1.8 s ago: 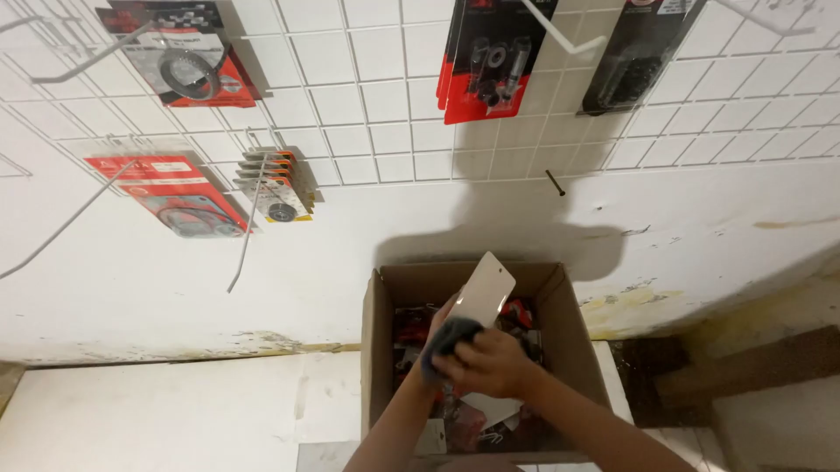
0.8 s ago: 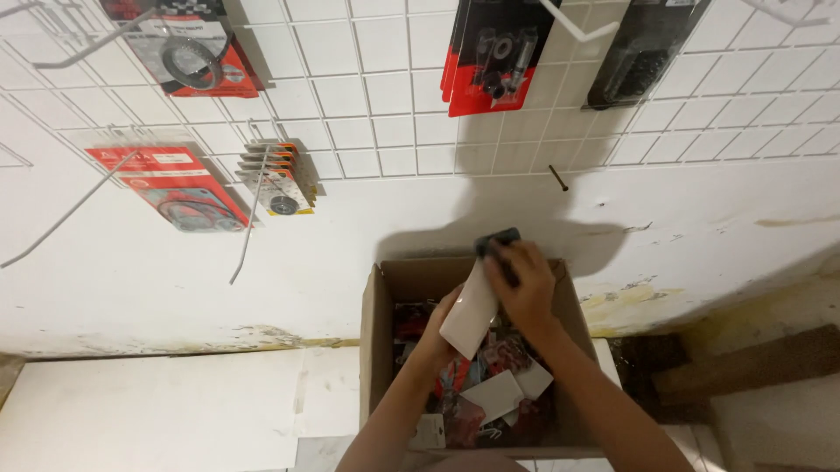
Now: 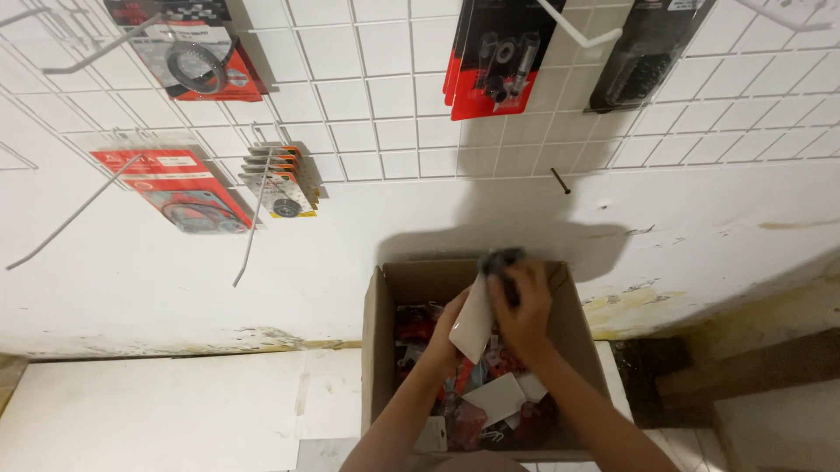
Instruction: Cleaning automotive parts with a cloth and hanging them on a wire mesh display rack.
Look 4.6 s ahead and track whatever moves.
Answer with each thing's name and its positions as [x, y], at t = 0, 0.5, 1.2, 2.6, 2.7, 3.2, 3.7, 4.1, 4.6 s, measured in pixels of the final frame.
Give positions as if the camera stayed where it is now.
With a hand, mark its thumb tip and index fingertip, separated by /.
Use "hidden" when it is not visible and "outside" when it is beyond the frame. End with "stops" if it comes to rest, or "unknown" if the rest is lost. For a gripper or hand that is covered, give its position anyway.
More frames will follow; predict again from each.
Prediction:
red and white carded pack of black springs: [479, 309] [481, 297] [493, 304] [479, 312] [478, 311] [484, 308] [489, 314] [484, 302] [484, 292]
dark grey and yellow cloth: [503, 269] [478, 322] [514, 361] [498, 270] [497, 269] [496, 280] [507, 284] [501, 283] [497, 278]
left hand: [467, 281]/[485, 294] [483, 300]/[487, 283] [476, 316]/[467, 280] [491, 340]/[476, 282] [492, 336]/[475, 281] [493, 329]/[476, 275] [485, 301]/[487, 268] [459, 274]/[481, 260] [467, 279]/[478, 255]
right hand: [493, 279]/[502, 274] [477, 324]/[486, 322] [507, 326]/[510, 304] [507, 306]/[480, 290] [517, 293]/[487, 278] [519, 298]/[491, 288] [519, 310]/[496, 305] [510, 310]/[486, 302] [518, 303]/[482, 293]

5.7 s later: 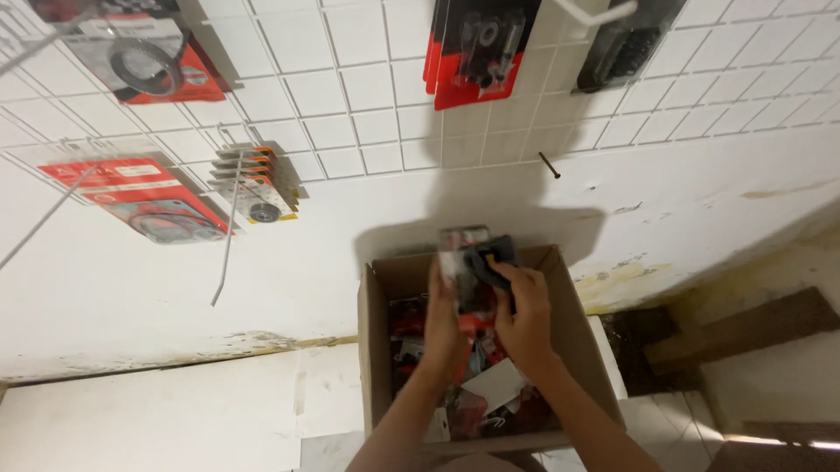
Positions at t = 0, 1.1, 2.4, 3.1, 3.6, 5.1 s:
dark grey and yellow cloth: [492, 262] [510, 300] [473, 284] [481, 260] [495, 257] [498, 256]
left hand: [452, 280]/[448, 252] [426, 278]/[426, 259] [431, 275]/[452, 247] [451, 271]/[455, 263] [455, 270]/[462, 253] [465, 265]/[467, 252]
right hand: [502, 295]/[496, 267] [518, 305]/[509, 289] [472, 316]/[462, 298] [497, 293]/[472, 270] [519, 279]/[495, 262] [519, 285]/[491, 270]

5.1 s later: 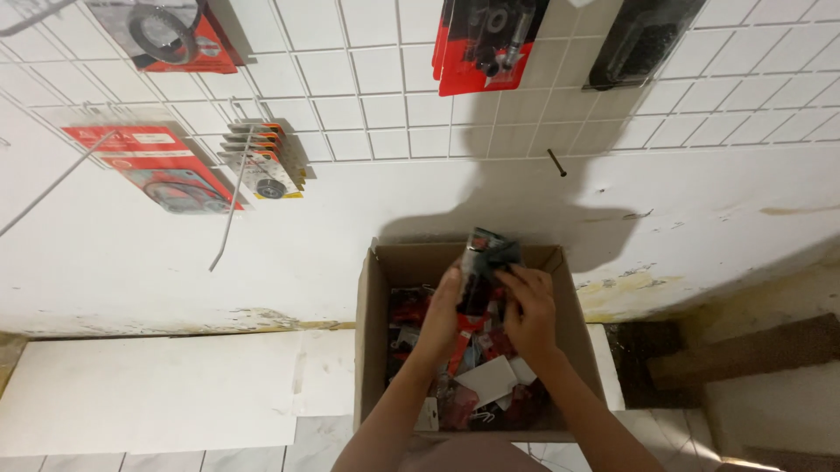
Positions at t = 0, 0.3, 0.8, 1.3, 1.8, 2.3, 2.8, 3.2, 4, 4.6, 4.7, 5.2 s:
red and white carded pack of black springs: [475, 281] [485, 285] [485, 283] [480, 278] [488, 290] [474, 277] [456, 266] [455, 260] [474, 276] [472, 268] [483, 281] [475, 274]
dark grey and yellow cloth: [499, 260] [497, 263] [507, 268] [499, 270] [505, 260] [499, 268] [488, 308] [480, 348] [495, 284] [489, 282] [505, 266] [492, 271]
left hand: [463, 264]/[468, 253] [469, 278]/[469, 265] [469, 267]/[478, 251] [455, 270]/[467, 254] [476, 274]/[479, 259] [453, 265]/[468, 252] [429, 264]/[459, 248] [447, 269]/[446, 237] [457, 277]/[465, 252] [447, 270]/[462, 247] [460, 277]/[474, 256] [453, 260]/[475, 254]
right hand: [517, 290]/[491, 273] [512, 284]/[484, 273] [526, 292]/[505, 276] [522, 298]/[506, 275] [522, 279]/[496, 259] [507, 287]/[485, 266] [491, 315]/[488, 291] [476, 330]/[472, 308] [507, 301]/[490, 277] [500, 301]/[470, 282] [520, 276]/[494, 251] [511, 293]/[475, 279]

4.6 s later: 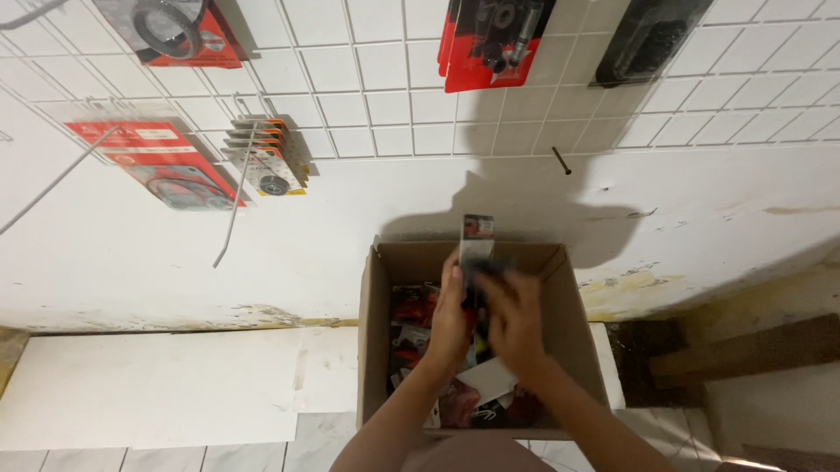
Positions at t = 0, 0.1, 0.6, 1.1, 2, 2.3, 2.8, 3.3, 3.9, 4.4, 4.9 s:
red and white carded pack of black springs: [474, 265] [484, 278] [476, 270] [469, 272] [487, 290] [485, 288] [481, 277] [494, 285] [488, 286] [473, 281] [475, 278]
dark grey and yellow cloth: [491, 279] [507, 263] [493, 268] [479, 293] [505, 265] [502, 256] [483, 281] [525, 324] [497, 274] [489, 277] [461, 281]
left hand: [448, 267]/[463, 244] [462, 274]/[475, 252] [454, 257]/[476, 250] [444, 264]/[467, 243] [474, 262]/[483, 248] [480, 259]/[488, 254] [459, 247]/[471, 255] [496, 292]/[461, 252] [463, 265]/[491, 276] [460, 261]/[488, 284] [473, 272]/[493, 262]
right hand: [501, 298]/[472, 278] [522, 273]/[495, 248] [513, 289]/[476, 276] [487, 322]/[465, 304] [518, 284]/[489, 271] [519, 285]/[487, 281] [495, 302]/[482, 306] [511, 285]/[517, 254] [487, 293]/[482, 276] [487, 260]/[483, 239] [466, 298]/[461, 278]

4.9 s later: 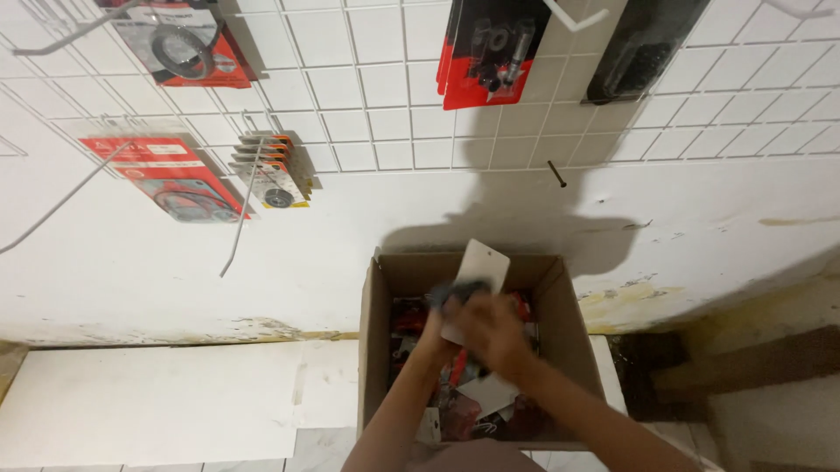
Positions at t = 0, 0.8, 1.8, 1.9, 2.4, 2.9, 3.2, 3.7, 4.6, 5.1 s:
red and white carded pack of black springs: [474, 292] [471, 291] [468, 299] [473, 288] [460, 287] [463, 293] [468, 295] [476, 305] [474, 297] [437, 278]
dark grey and yellow cloth: [459, 295] [445, 329] [491, 257] [453, 295] [460, 328] [504, 338] [533, 295] [476, 282] [498, 294] [486, 336]
left hand: [472, 286]/[491, 277] [466, 296]/[472, 271] [436, 293]/[455, 284] [434, 292]/[454, 282] [436, 279]/[450, 279] [476, 306]/[451, 281] [486, 308]/[464, 269] [422, 282]/[457, 285] [448, 262]/[467, 273] [422, 261]/[428, 252]
right hand: [465, 312]/[460, 293] [446, 339]/[453, 357] [476, 278]/[471, 257] [466, 297]/[463, 280] [446, 336]/[451, 313] [495, 311]/[509, 290] [538, 288]/[543, 270] [502, 300]/[465, 288] [503, 305]/[483, 295] [482, 323]/[478, 313]

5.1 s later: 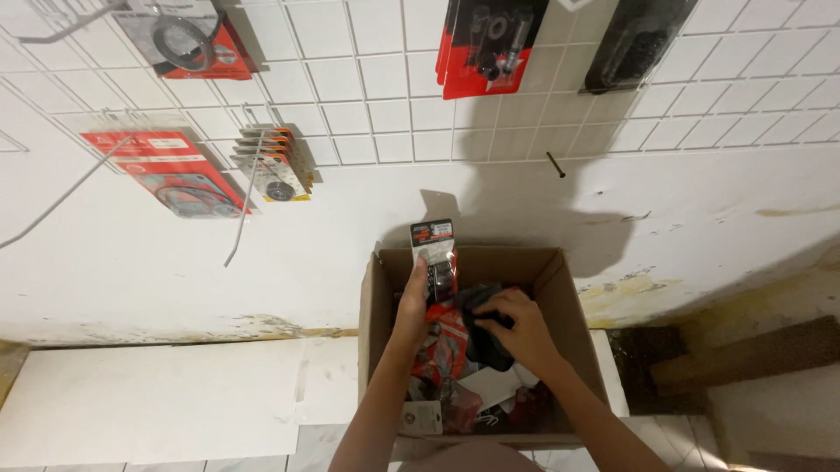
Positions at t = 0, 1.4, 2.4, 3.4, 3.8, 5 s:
red and white carded pack of black springs: [437, 269] [587, 164] [638, 100] [610, 56] [615, 59] [673, 88]
dark grey and yellow cloth: [486, 325] [507, 361] [507, 361] [507, 361] [507, 361] [468, 365]
left hand: [422, 251]/[428, 244] [611, 155]/[595, 135] [661, 81]/[709, 3] [604, 59]/outside [582, 83]/outside [423, 330]/[408, 314]
right hand: [481, 314]/[478, 305] [662, 168]/[660, 158] [749, 78]/[816, 3] [683, 35]/outside [675, 56]/outside [488, 364]/[491, 340]

